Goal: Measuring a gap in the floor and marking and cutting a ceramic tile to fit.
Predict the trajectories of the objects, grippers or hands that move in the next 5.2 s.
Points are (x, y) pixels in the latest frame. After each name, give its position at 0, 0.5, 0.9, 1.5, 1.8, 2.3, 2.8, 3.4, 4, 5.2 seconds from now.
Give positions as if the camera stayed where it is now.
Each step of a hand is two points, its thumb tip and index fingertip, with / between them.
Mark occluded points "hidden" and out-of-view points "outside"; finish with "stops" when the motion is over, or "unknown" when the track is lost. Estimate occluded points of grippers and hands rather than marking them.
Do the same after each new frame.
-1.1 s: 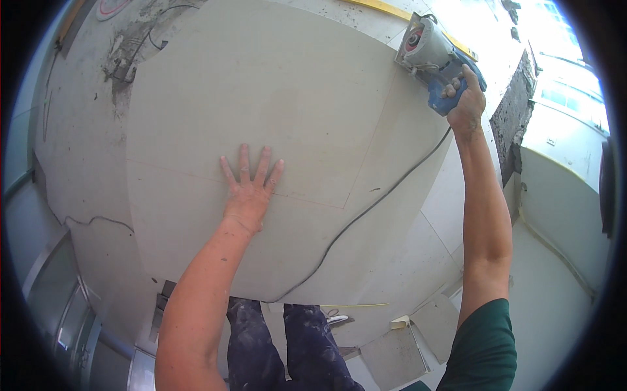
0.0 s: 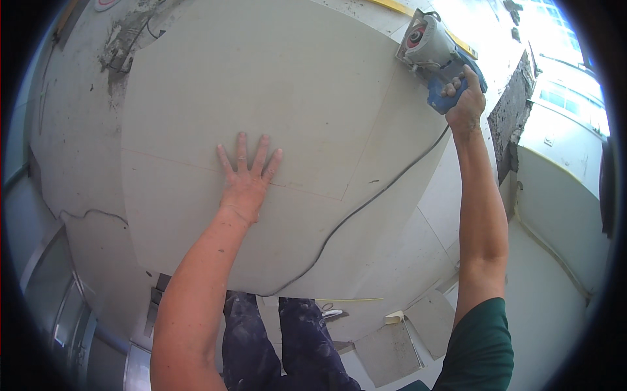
blue and grey corded tile saw: (439, 59) (442, 67) (461, 141) (427, 181) (392, 216) (235, 106) (120, 112) (103, 132) (103, 125) (105, 120)
right hand: (465, 68)/(462, 75) (471, 75)/(467, 81) (512, 111)/(504, 114) (480, 211)/(476, 209) (442, 210)/(438, 206) (265, 78)/(279, 88) (103, 87)/(107, 91) (88, 119)/(97, 113) (92, 112)/(101, 107) (95, 106)/(103, 101)

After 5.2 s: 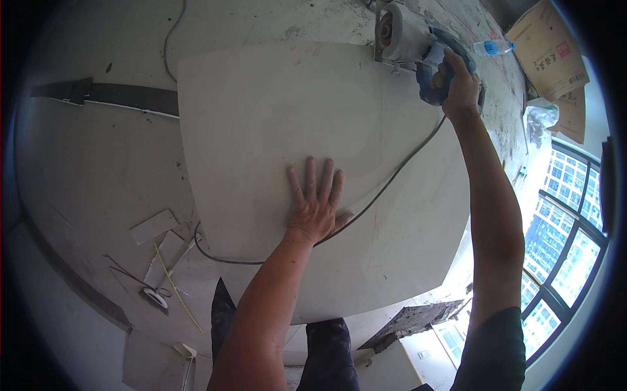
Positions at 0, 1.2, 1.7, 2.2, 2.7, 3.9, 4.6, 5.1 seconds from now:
blue and grey corded tile saw: (421, 49) (424, 60) (426, 63) (426, 63) (426, 62) (421, 54) (426, 58) (434, 55)
right hand: (447, 53)/(443, 58) (449, 64)/(444, 68) (448, 65)/(445, 71) (449, 67)/(445, 73) (450, 64)/(446, 69) (445, 58)/(442, 61) (452, 63)/(448, 63) (464, 62)/(459, 63)

